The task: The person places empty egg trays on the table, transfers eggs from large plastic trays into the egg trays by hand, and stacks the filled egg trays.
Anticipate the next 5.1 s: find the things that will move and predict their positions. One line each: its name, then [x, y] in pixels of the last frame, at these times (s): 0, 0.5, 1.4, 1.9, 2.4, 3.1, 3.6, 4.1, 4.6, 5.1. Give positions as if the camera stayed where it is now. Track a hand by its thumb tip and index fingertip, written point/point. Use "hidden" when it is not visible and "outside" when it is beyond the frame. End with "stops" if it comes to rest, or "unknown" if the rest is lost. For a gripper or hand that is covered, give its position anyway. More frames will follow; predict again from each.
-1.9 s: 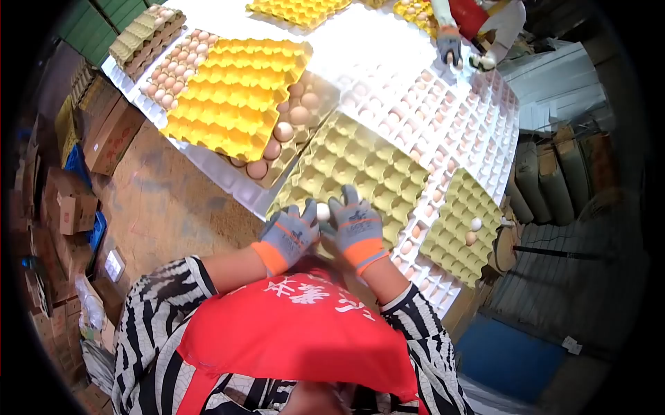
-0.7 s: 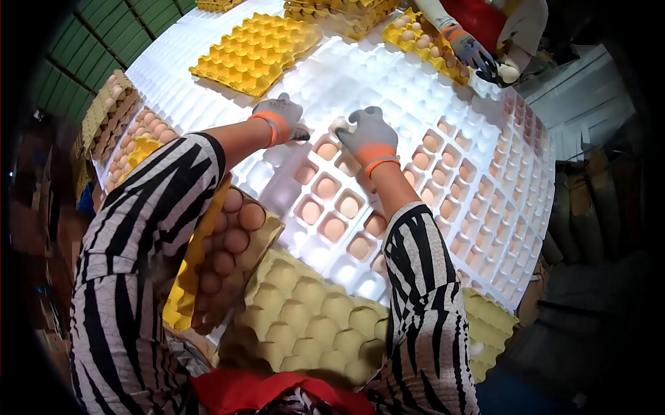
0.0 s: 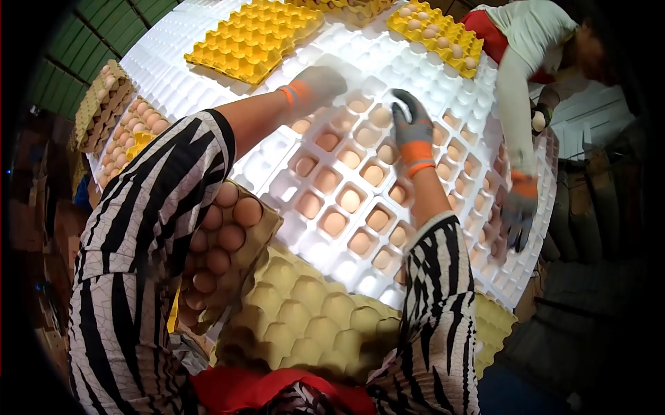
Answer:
empty olive cardboard egg tray: [312, 322] [312, 322] [315, 366] [145, 209] [152, 220] [146, 215] [113, 152] outside [260, 23] [235, 10]
yellow plastic egg tray: [140, 146] [140, 146] [140, 146] [112, 181] [91, 214] [108, 138] [131, 87] outside hidden hidden
handful of eggs: [382, 117] [395, 140] hidden hidden hidden hidden hidden hidden hidden hidden
left hand: [347, 89]/[347, 87] [392, 95]/[389, 94] outside/[195, 406] [85, 220]/[81, 199] [78, 249]/[91, 224] [98, 230]/[117, 217] [86, 165]/[106, 139] [90, 123]/[103, 109] [108, 154]/[118, 138] [113, 159]/[123, 144]
right hand: [395, 105]/[395, 92] [405, 137]/[410, 118] outside/[393, 401] [159, 274]/[191, 245] [172, 298]/[198, 256] [180, 291]/[206, 273] [135, 257]/[161, 226] [231, 21]/outside [288, 44]/[307, 32] [270, 30]/[287, 15]

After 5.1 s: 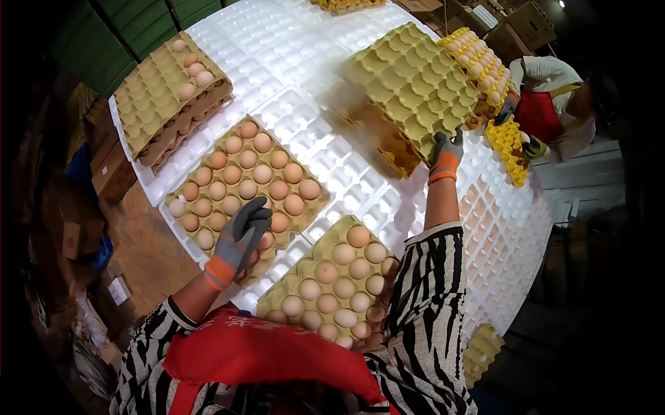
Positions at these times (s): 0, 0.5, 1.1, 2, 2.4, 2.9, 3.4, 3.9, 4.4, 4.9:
empty olive cardboard egg tray: [414, 88] [390, 116] [390, 116] [390, 116] hidden hidden hidden hidden hidden hidden
stack of cardboard trays full of eggs: [335, 288] [335, 288] [335, 288] [341, 271] [343, 275] [346, 282] [351, 291] [309, 276] [240, 196] [241, 196]
left hand: [261, 228]/[261, 202] [272, 242]/[277, 219] [295, 275]/[300, 252] [307, 265]/[307, 250] [305, 253]/[309, 246] [306, 246]/[314, 243] [310, 258]/[320, 249] [238, 240]/[259, 229] [184, 140]/[204, 140] [167, 134]/[180, 115]
right hand: [438, 131]/[450, 119] [455, 174]/[457, 163] [391, 402]/[399, 394] [374, 345]/[385, 331] [378, 344]/[390, 332] [372, 339]/[386, 327] [375, 340]/[389, 328] [357, 338]/[377, 318] [271, 255]/[284, 232] [278, 259]/[300, 248]

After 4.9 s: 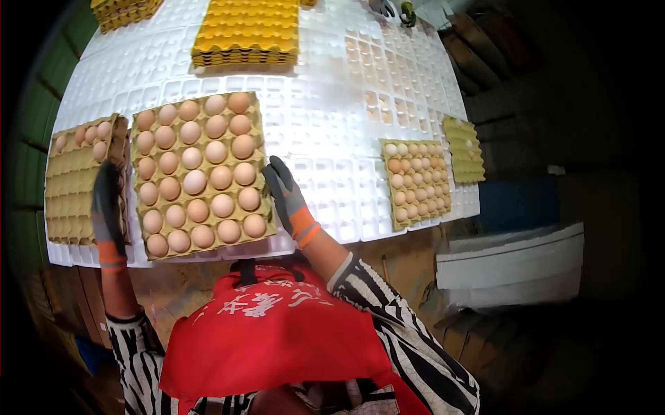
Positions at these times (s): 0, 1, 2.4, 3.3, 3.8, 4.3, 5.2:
single olive cardboard egg tray: [417, 183] [419, 181] [335, 197] stops
handful of eggs: hidden hidden hidden [399, 183] [392, 187] [419, 134] hidden
handful of eggs: hidden hidden hidden hidden [385, 173] [385, 132] hidden
left hand: [112, 188]/[109, 165] [404, 190]/[390, 184] [367, 244]/[373, 227] [366, 203]/[372, 189] [385, 181]/[381, 165] [387, 134]/[382, 120] [365, 185]/[371, 175]
right hand: [266, 171]/[272, 159] [444, 178]/[438, 178] [388, 235]/[385, 220] [390, 199]/[392, 181] [396, 194]/[393, 177] [419, 134]/[417, 125] [385, 182]/[382, 166]

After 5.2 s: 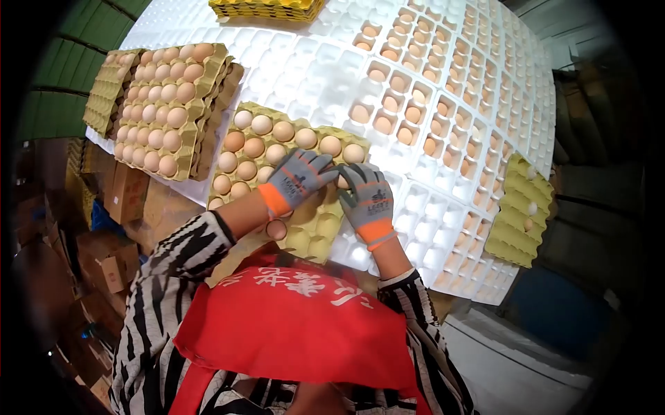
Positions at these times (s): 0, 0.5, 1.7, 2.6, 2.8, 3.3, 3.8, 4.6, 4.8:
handful of eggs: [344, 181] [360, 157] [445, 187] hidden hidden hidden hidden hidden hidden
handful of eggs: hidden hidden hidden hidden hidden hidden [277, 208] [300, 191] [356, 228]
left hand: [317, 182]/[333, 173] [322, 154]/[336, 143] [393, 169]/[401, 148] [361, 86]/[372, 71] [375, 86]/[380, 68] [245, 238]/[260, 225] [256, 217]/[263, 200] [260, 183]/[266, 167] [265, 186]/[262, 167]
right hand: [343, 191]/[345, 166] [355, 160]/[365, 136] [439, 188]/[450, 179] [456, 181]/[461, 169] [461, 185]/[469, 173] [270, 245]/[270, 224] [275, 222]/[283, 198] [292, 205]/[305, 184] [344, 237]/[361, 216]

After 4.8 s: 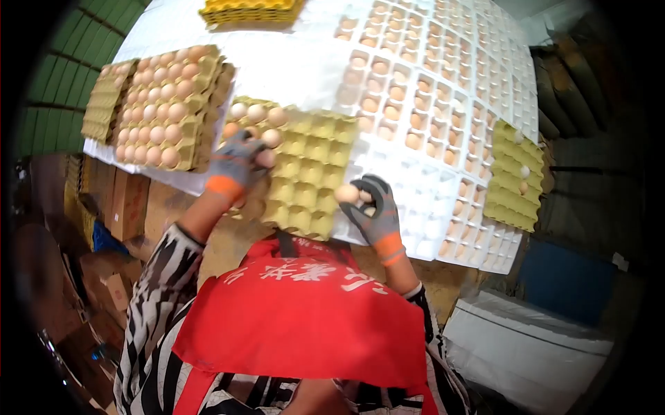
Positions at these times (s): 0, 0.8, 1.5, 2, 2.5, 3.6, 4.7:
pale beige egg: [266, 159] [505, 178] stops
handful of eggs: [353, 195] [443, 242] [415, 219] [437, 189] [446, 194] hidden hidden
left hand: [263, 166]/[260, 147] [506, 190]/[510, 173] [260, 144]/[268, 130] [356, 161]/[359, 138] [379, 159]/[383, 148] [236, 200]/[218, 183] [219, 206]/[221, 185]
right hand: [343, 205]/[357, 183] [432, 247]/[446, 232] [408, 229]/[416, 208] [428, 194]/[443, 175] [452, 172]/[451, 158] [434, 200]/[438, 186] [246, 147]/[254, 130]

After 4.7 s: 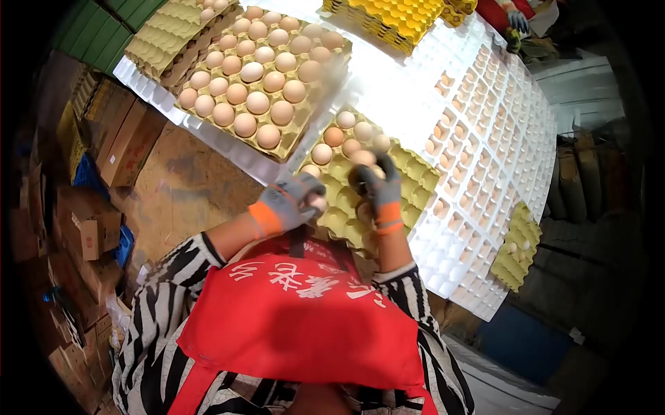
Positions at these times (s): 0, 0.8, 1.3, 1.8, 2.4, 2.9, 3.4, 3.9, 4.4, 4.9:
handful of eggs: [365, 162] [444, 234] [463, 250] [469, 273] [460, 270] hidden hidden hidden hidden hidden
handful of eggs: hidden hidden hidden hidden hidden [326, 154] [331, 154] [387, 218] [428, 269] [420, 254]
handful of eggs: hidden [364, 130] [364, 130] [364, 130] [364, 130] [364, 130] [361, 129] [419, 208] [457, 272] [448, 272]
left hand: [312, 211]/[323, 191] [307, 184]/[318, 164] [435, 227]/[440, 220] [437, 221]/[442, 209] [437, 249]/[454, 239] [331, 169]/[331, 147] [336, 142]/[337, 135] [331, 144]/[341, 128] [424, 277]/[438, 262] [416, 266]/[428, 256]
right hand: [361, 165]/[368, 150] [435, 236]/[449, 228] [459, 245]/[465, 236] [465, 272]/[472, 263] [463, 269]/[470, 260] [382, 152]/[388, 130] [360, 138]/[370, 120] [360, 121]/[348, 111] [449, 275]/[463, 262] [457, 271]/[455, 258]

